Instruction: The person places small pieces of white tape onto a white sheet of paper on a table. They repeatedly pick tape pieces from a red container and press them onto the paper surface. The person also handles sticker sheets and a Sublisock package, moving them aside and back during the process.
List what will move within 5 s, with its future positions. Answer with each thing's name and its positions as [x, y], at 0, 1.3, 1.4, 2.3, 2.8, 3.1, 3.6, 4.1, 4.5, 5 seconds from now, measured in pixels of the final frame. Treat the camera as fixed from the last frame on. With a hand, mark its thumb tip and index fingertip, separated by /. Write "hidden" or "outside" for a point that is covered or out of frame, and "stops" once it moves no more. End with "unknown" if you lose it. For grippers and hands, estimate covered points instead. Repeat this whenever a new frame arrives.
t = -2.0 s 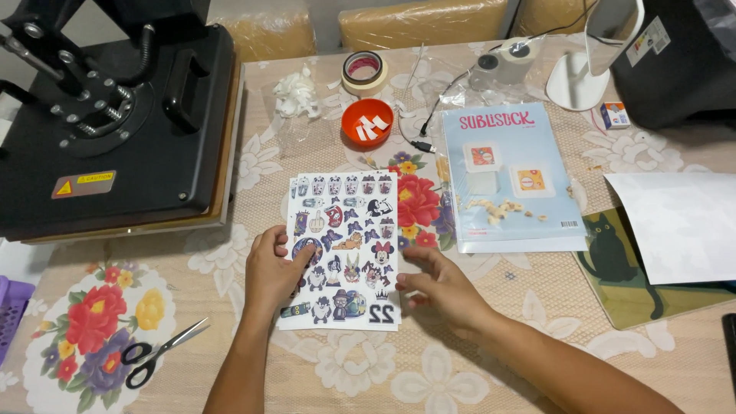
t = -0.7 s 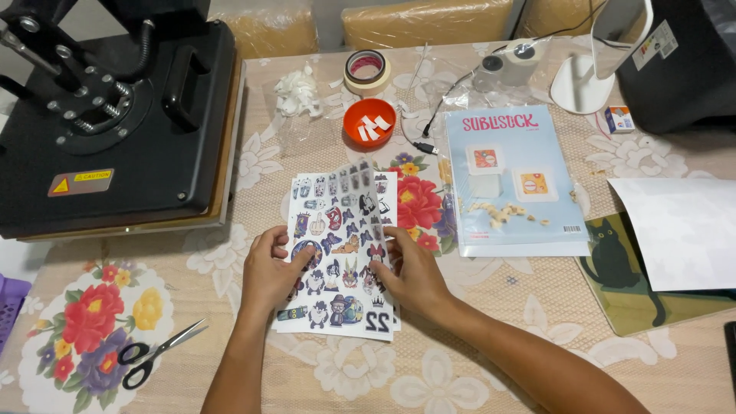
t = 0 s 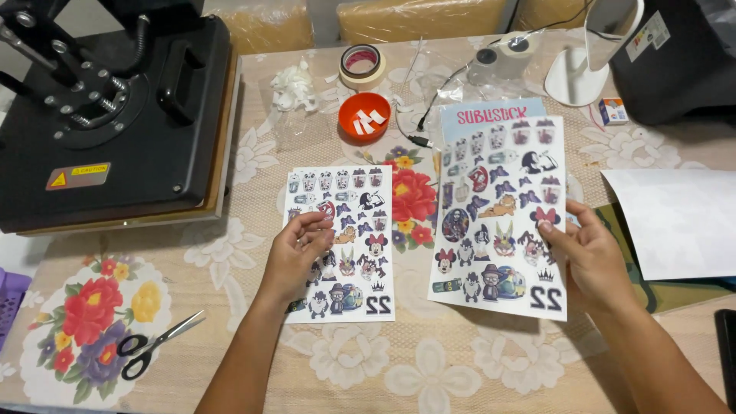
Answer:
printed cartoon sticker sheet: [499, 215] [399, 287] [399, 286] [422, 284] [323, 234] [187, 213] [203, 245] [305, 227] [346, 238] [358, 237]
left hand: [331, 234]/[325, 217] [356, 258]/[344, 228] [355, 258]/[343, 227] [374, 276]/[372, 234] [281, 227]/[266, 194] [144, 254]/[108, 216] [140, 257]/[120, 215] [250, 234]/[239, 192] [309, 227]/[300, 196] [312, 223]/[304, 192]
right hand: [542, 230]/[550, 205] [525, 247]/[521, 230] [527, 242]/[521, 231] [548, 255]/[522, 242] [560, 259]/[527, 242] [549, 258]/[524, 242] [546, 255]/[527, 237] [560, 238]/[534, 230] [562, 228]/[536, 230] [517, 241]/[520, 225]

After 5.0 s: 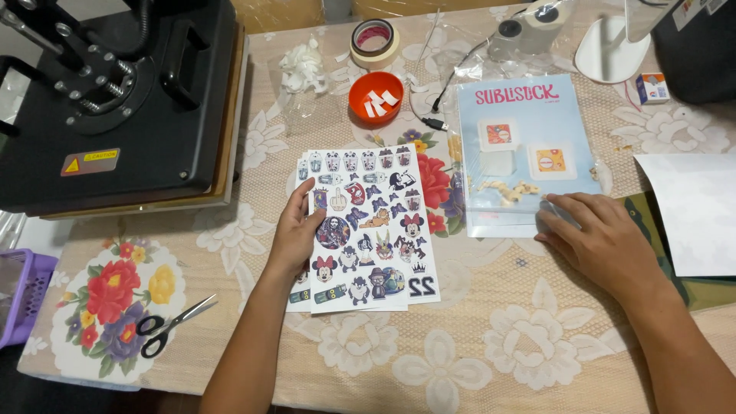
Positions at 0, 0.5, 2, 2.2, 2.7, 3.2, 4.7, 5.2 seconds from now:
blue Sublistick paper package: [528, 153] [528, 153] [528, 153] [528, 153] [528, 153] [531, 150] [537, 145] [539, 142]
left hand: [323, 211]/[314, 179] [325, 208]/[318, 177] [467, 234]/[467, 229] [465, 235]/[465, 232] [465, 234]/[468, 235] [467, 228]/[474, 225] [504, 222]/[512, 197] [505, 218]/[515, 194]
right hand: [540, 233]/[544, 216] [519, 237]/[527, 202] [522, 218]/[526, 207] [519, 221]/[523, 205] [517, 226]/[522, 204] [512, 235]/[522, 195] [531, 222]/[548, 180] [528, 218]/[549, 186]

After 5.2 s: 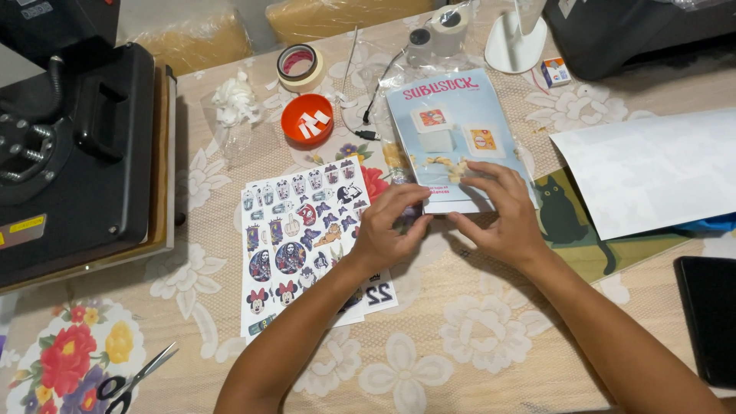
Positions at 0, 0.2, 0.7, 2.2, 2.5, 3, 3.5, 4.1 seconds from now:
left hand: [429, 217]/[431, 194] [430, 215]/[433, 194] [429, 211]/[429, 191] [425, 203]/[423, 186] [430, 207]/[430, 197] [428, 204]/[434, 203] [445, 214]/[439, 201] [445, 215]/[447, 206]
right hand: [449, 213]/[461, 180] [444, 214]/[460, 185] [450, 204]/[456, 198] [482, 189]/[479, 190] [479, 189]/[478, 191] [475, 191]/[476, 192] [475, 196]/[477, 198] [472, 200]/[469, 199]

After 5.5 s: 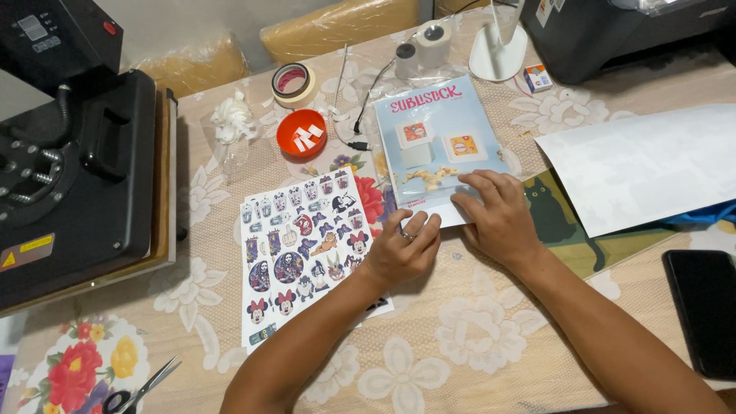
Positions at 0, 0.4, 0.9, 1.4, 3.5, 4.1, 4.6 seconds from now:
blank glossy white sheet: [443, 217] [448, 212] [429, 227] [445, 237] hidden [483, 232] [451, 246]
blue Sublistick paper package: [438, 145] [435, 143] [429, 151] [427, 146] [408, 141] stops
left hand: [438, 231]/[439, 231] [427, 220]/[429, 220] [424, 237]/[423, 240] [432, 277]/[428, 278] unknown
right hand: [461, 204]/[457, 199] [475, 209]/[475, 202] [442, 210]/[441, 197] [439, 201]/[436, 183] [482, 246]/[484, 229] [594, 286]/[516, 257] [501, 260]/[491, 241]

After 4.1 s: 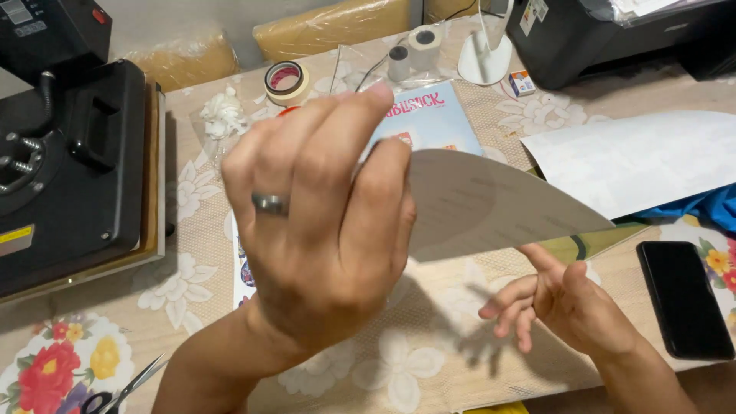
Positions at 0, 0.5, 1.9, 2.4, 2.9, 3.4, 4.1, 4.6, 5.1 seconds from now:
blank glossy white sheet: [489, 207] [447, 235] [430, 220] [431, 222] [428, 219] [430, 226] [432, 225] [428, 221] [423, 222]
left hand: [383, 167]/[395, 151] [442, 358]/[442, 351] [281, 246]/[250, 235] [280, 246]/[255, 234] [274, 242]/[251, 234] [271, 241]/[251, 234] [254, 234]/[247, 232] stops
right hand: [584, 264]/[510, 242] [493, 249]/[483, 233] [462, 229]/[464, 205] [458, 233]/[458, 206] [463, 235]/[456, 204] [461, 232]/[454, 208] [464, 232]/[456, 210] [456, 234]/[453, 203] [413, 240]/[414, 213]

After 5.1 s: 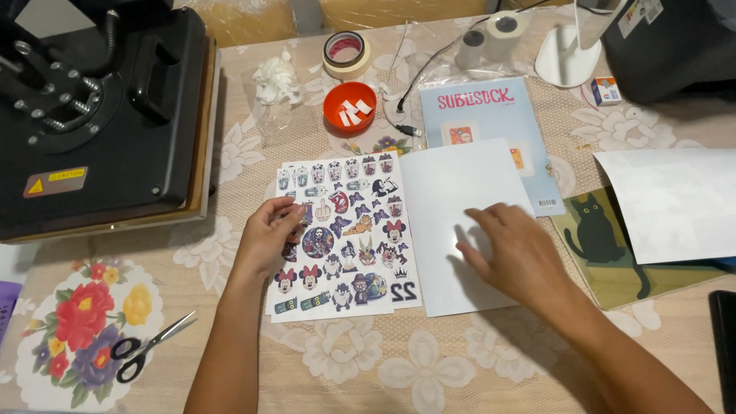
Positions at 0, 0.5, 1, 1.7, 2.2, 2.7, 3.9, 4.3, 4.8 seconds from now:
printed cartoon sticker sheet: [351, 233] [346, 235] [371, 213] [389, 160] [466, 227] [468, 225] [480, 204] [485, 190] [498, 247]
blank glossy white sheet: [476, 225] [476, 225] [476, 225] [476, 225] [476, 225] [469, 232] [480, 204] [485, 190] [498, 247]
left hand: [304, 210]/[292, 202] [306, 213]/[293, 205] [309, 218]/[304, 209] [355, 187]/[346, 182] [429, 205]/[413, 191] [425, 210]/[400, 188] [435, 226]/[412, 205] [438, 227]/[423, 208] [442, 255]/[444, 226]
right hand: [463, 244]/[467, 214] [401, 222]/[402, 219] [399, 221]/[402, 216] [444, 288]/[456, 240] [531, 226]/[542, 203] [520, 221]/[530, 195] [533, 228]/[565, 209] [528, 229]/[571, 203] [585, 227]/[640, 176]

